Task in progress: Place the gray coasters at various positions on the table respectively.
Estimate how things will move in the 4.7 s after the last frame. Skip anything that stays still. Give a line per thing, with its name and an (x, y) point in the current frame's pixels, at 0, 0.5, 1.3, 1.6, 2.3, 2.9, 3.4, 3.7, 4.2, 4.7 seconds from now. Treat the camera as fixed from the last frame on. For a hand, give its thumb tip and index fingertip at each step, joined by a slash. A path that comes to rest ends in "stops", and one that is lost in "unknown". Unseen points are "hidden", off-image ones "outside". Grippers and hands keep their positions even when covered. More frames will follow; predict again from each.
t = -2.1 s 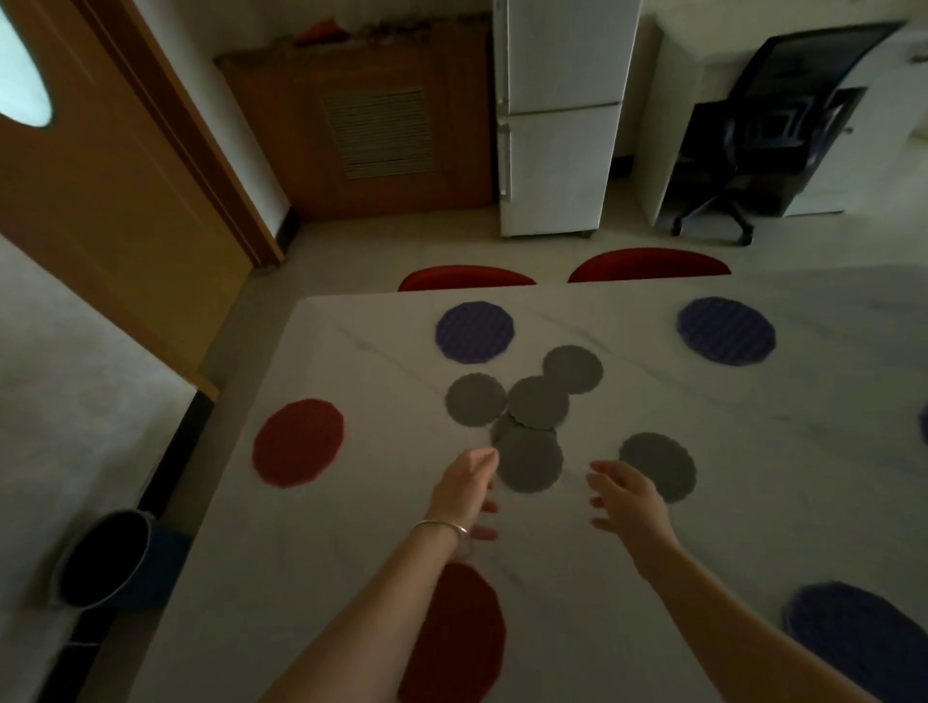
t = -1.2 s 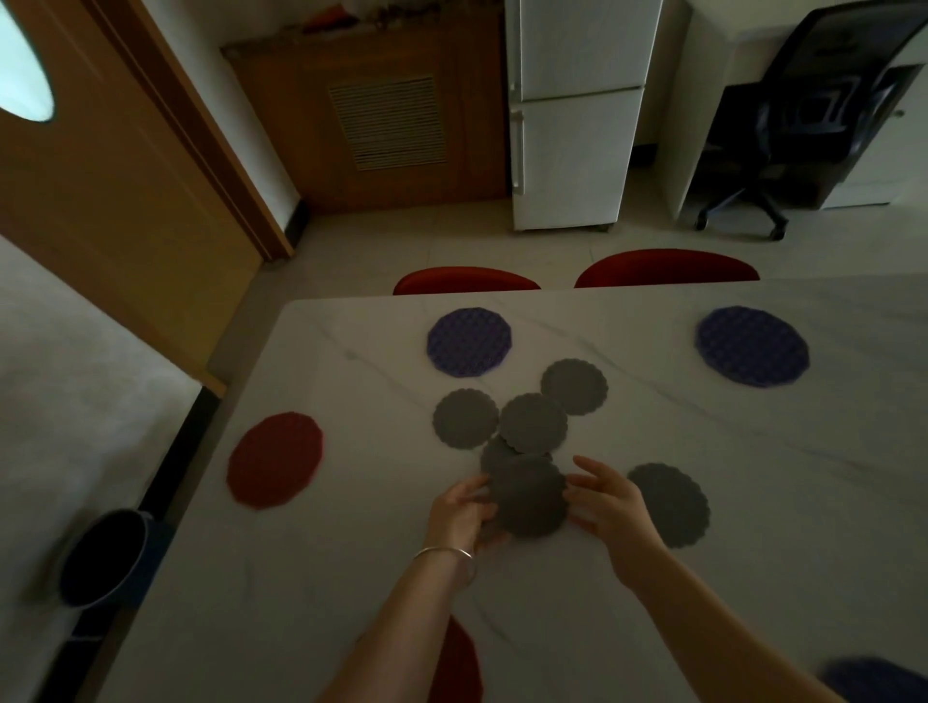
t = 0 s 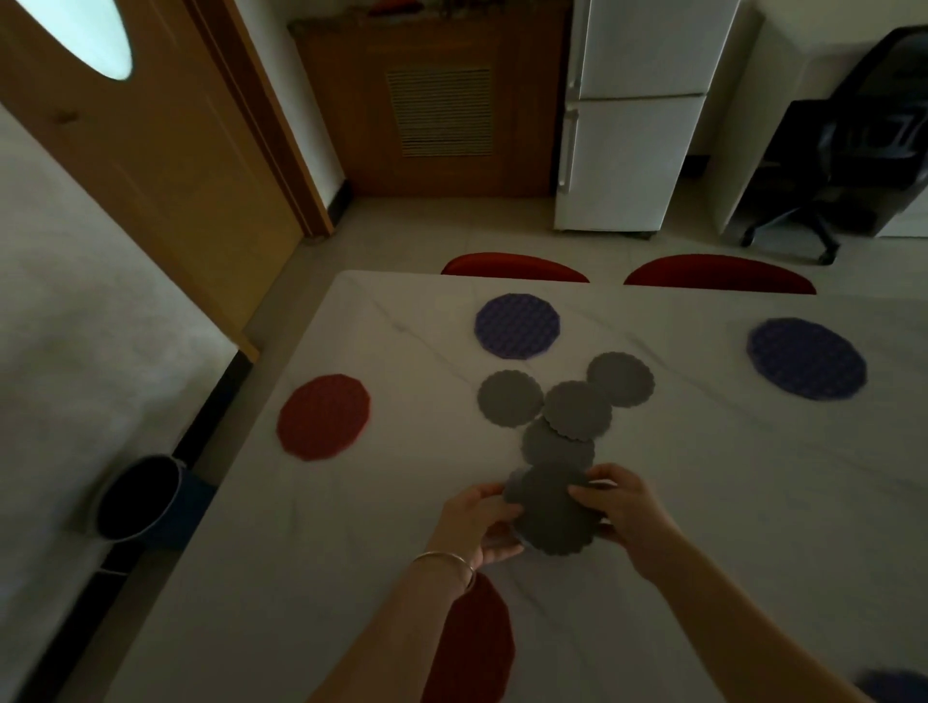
gray scalloped coaster: (554, 509) (540, 510) (512, 504) (503, 504) hidden hidden hidden hidden hidden hidden
gray scalloped coaster: (577, 410) (577, 410) (579, 425) (556, 486) (511, 503) (503, 502) hidden hidden hidden hidden
gray scalloped coaster: (558, 448) (558, 448) (558, 448) (558, 448) (553, 448) (561, 444) (510, 493) (484, 499) (471, 497) hidden
gray scalloped coaster: (510, 397) (510, 397) (510, 397) (510, 397) (510, 397) (510, 397) (510, 397) (510, 397) (515, 403) (497, 479)
left hand: (522, 514)/(517, 493) (515, 525)/(514, 491) (486, 515)/(483, 483) (487, 493)/(490, 485) (491, 515)/(487, 483) (487, 502)/(482, 481) (499, 510)/(488, 480) (473, 510)/(460, 480) (457, 510)/(449, 480) (457, 473)/(467, 477)
right hand: (568, 493)/(578, 487) (573, 459)/(590, 444) (569, 421)/(585, 403) (555, 470)/(561, 459) (556, 448)/(566, 414) (576, 421)/(583, 423) (530, 472)/(538, 468) (513, 412)/(530, 380) (509, 416)/(548, 377) (513, 464)/(526, 459)

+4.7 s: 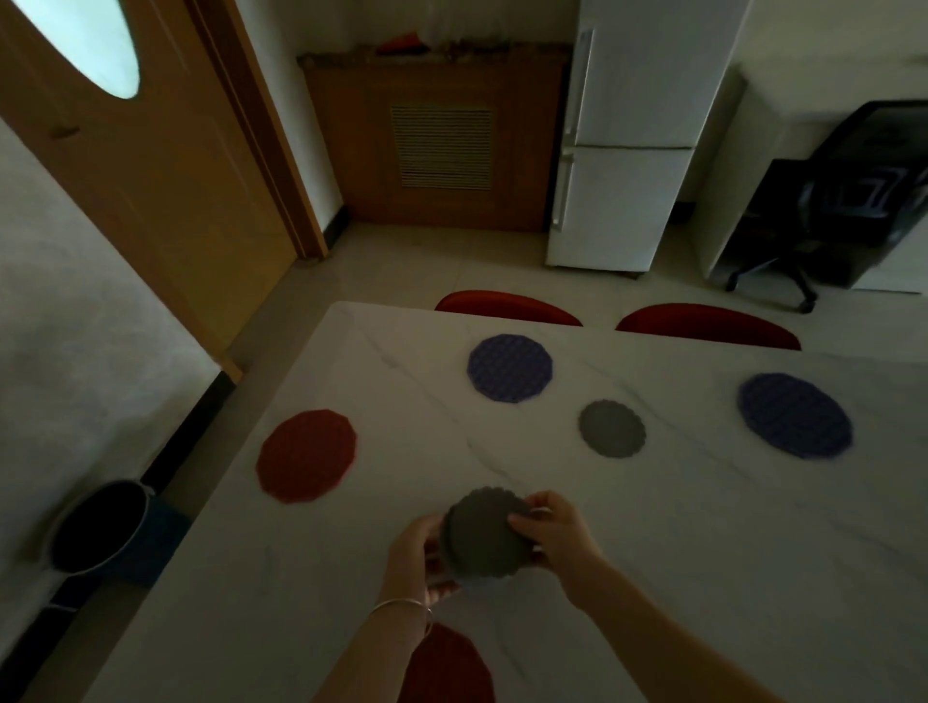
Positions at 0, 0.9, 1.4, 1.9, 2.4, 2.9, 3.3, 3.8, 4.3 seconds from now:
gray scalloped coaster: (612, 428) (608, 429) (597, 441) (497, 531) (498, 539) (534, 613) outside outside outside
left hand: (447, 524)/(457, 529) (458, 550)/(454, 516) (464, 542)/(460, 511) (458, 507)/(470, 515) (480, 541)/(471, 514) (505, 620)/(499, 584) outside/(537, 678) outside outside
right hand: (506, 516)/(519, 512) (602, 434)/(636, 415) (603, 437)/(627, 421) (508, 528)/(523, 507) (512, 535)/(534, 505) (568, 612)/(574, 584) outside outside outside

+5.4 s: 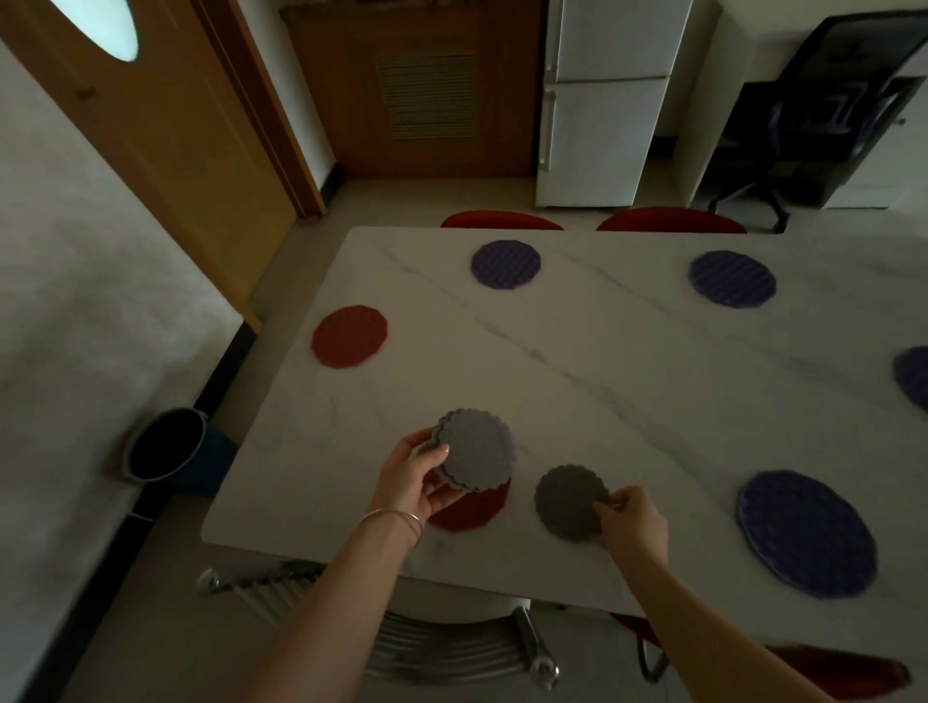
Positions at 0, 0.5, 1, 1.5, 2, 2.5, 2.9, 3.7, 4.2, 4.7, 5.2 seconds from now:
gray scalloped coaster: hidden hidden (857, 465) (876, 479) (863, 503) outside outside outside outside outside (910, 306)
gray scalloped coaster: (474, 449) (647, 436) (923, 464) outside outside stops
left hand: (450, 449)/(443, 434) (621, 428)/(615, 409) (854, 453)/(851, 440) (864, 467)/(857, 453) (856, 492)/(851, 476) outside outside outside outside outside outside
right hand: (601, 502)/(613, 503) (688, 428)/(685, 431) outside outside outside outside outside outside outside outside (927, 275)/(904, 271)

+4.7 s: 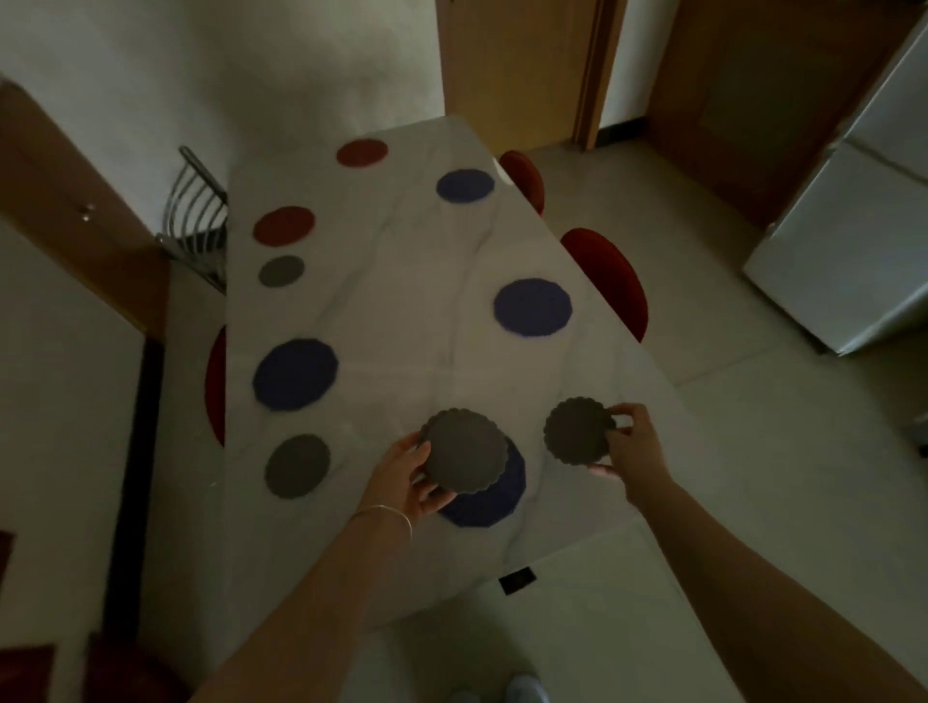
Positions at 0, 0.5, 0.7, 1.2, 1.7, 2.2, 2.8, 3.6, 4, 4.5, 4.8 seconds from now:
gray scalloped coaster: hidden hidden hidden hidden hidden (580, 218) (523, 222) (556, 283) (569, 290) (514, 211) (472, 158)
gray scalloped coaster: (464, 451) (475, 466) (489, 444) (596, 366) (673, 304) (635, 202) (530, 189) (503, 245) (499, 257) stops
gray scalloped coaster: (580, 431) (581, 449) stops
left hand: (434, 445)/(434, 432) (445, 463)/(446, 448) (461, 441)/(463, 427) (569, 363)/(561, 353) (640, 319)/(619, 312) (571, 231)/(556, 224) (523, 232)/(509, 229) (572, 286)/(565, 289) (584, 291)/(575, 296) (525, 213)/(511, 224) (478, 161)/(476, 159)
right hand: (601, 430)/(601, 413) (611, 435)/(617, 425) (587, 406)/(581, 402) (630, 360)/(632, 352) (693, 289)/(696, 280) (647, 194)/(646, 189) (532, 179)/(531, 175) (497, 230)/(494, 228) (492, 241)/(485, 244) (512, 197)/(498, 208) (467, 151)/(457, 160)

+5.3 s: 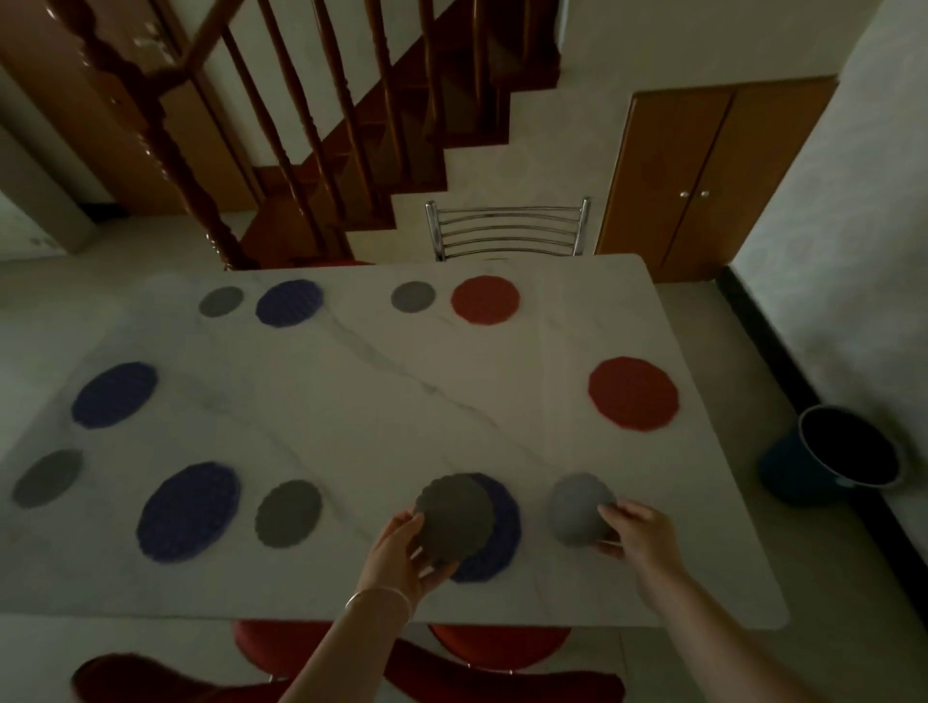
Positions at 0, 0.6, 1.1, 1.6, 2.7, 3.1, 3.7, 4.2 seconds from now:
gray scalloped coaster: (455, 517) (472, 526) (526, 507) (681, 407) (645, 288) (615, 309) (616, 317) (614, 317)
left hand: (427, 521)/(424, 520) (448, 530)/(446, 529) (502, 506)/(503, 502) (652, 414)/(652, 408) (639, 317)/(630, 299) (635, 322)/(603, 328) (648, 322)/(615, 326) (661, 312)/(635, 322)
right hand: (597, 511)/(600, 506) (608, 525)/(613, 520) (588, 496)/(579, 496) (708, 412)/(705, 394) (653, 275)/(637, 273) (618, 301)/(589, 295) (626, 309)/(592, 302) (639, 295)/(616, 305)

